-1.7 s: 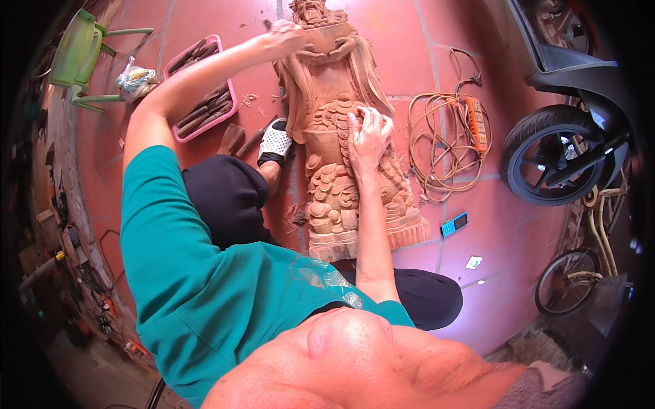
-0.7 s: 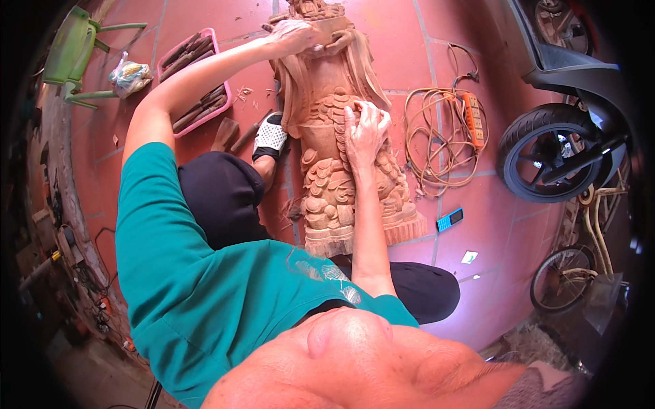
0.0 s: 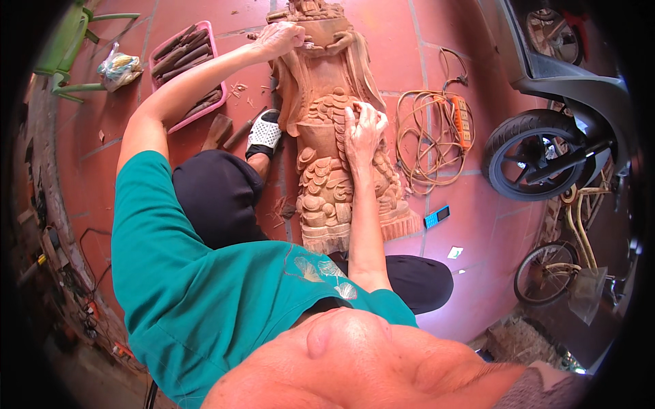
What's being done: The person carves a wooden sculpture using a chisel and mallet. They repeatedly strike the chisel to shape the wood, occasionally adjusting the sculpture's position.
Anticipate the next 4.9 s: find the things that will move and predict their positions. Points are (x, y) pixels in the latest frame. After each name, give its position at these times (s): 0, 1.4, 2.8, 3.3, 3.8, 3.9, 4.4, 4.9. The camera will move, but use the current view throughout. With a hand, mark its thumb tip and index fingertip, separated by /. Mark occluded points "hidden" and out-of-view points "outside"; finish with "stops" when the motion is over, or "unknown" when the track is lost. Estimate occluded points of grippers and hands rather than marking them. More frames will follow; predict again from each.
wooden-handled carving chisel: (279, 39) (291, 36) (275, 30) (272, 29) (262, 37) (263, 34) (260, 35) (282, 17)
left hand: (300, 40)/(297, 39) (311, 39)/(309, 32) (294, 31)/(293, 30) (289, 33)/(288, 30) (277, 35)/(279, 31) (281, 36)/(285, 32) (277, 33)/(277, 32) (303, 14)/(302, 13)

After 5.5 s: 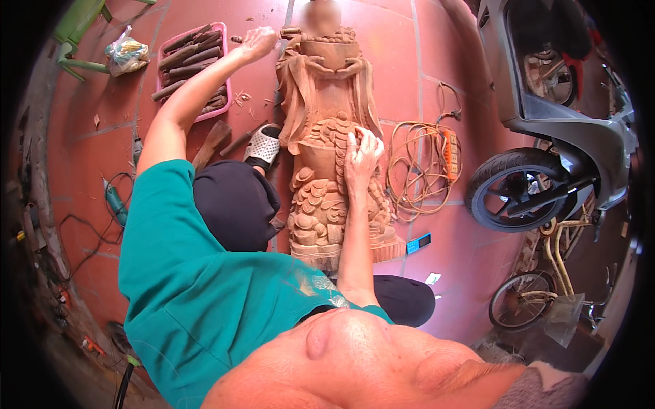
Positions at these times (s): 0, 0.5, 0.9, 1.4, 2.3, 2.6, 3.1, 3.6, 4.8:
wooden-handled carving chisel: (256, 41) (300, 36) (292, 20) (298, 37) (300, 35) (301, 36) (292, 30) (312, 33) (318, 29)
left hand: (271, 38)/(268, 38) (318, 37)/(315, 36) (314, 30)/(313, 28) (322, 39)/(320, 37) (323, 37)/(320, 37) (324, 34)/(322, 33) (317, 32)/(313, 31) (335, 36)/(332, 35) (339, 38)/(335, 38)
right hand: (349, 134)/(358, 128) (354, 140)/(362, 133) (351, 139)/(361, 131) (349, 143)/(361, 134) (345, 166)/(367, 152) stops

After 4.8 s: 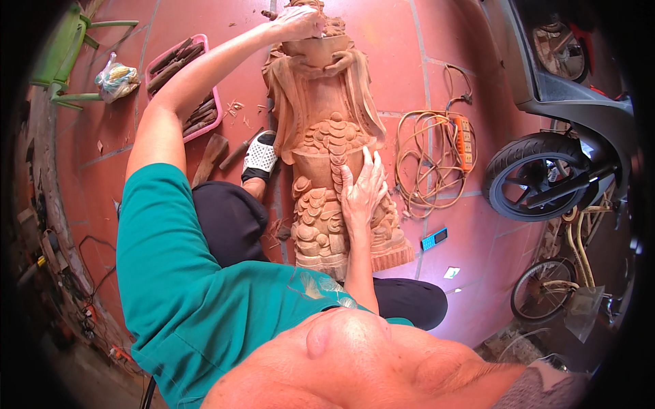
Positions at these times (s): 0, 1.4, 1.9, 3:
wooden-handled carving chisel: (293, 24) (299, 16) (313, 21) (323, 20)
left hand: (317, 30)/(313, 30) (323, 22)/(320, 20) (326, 23)/(324, 22) (339, 28)/(334, 28)

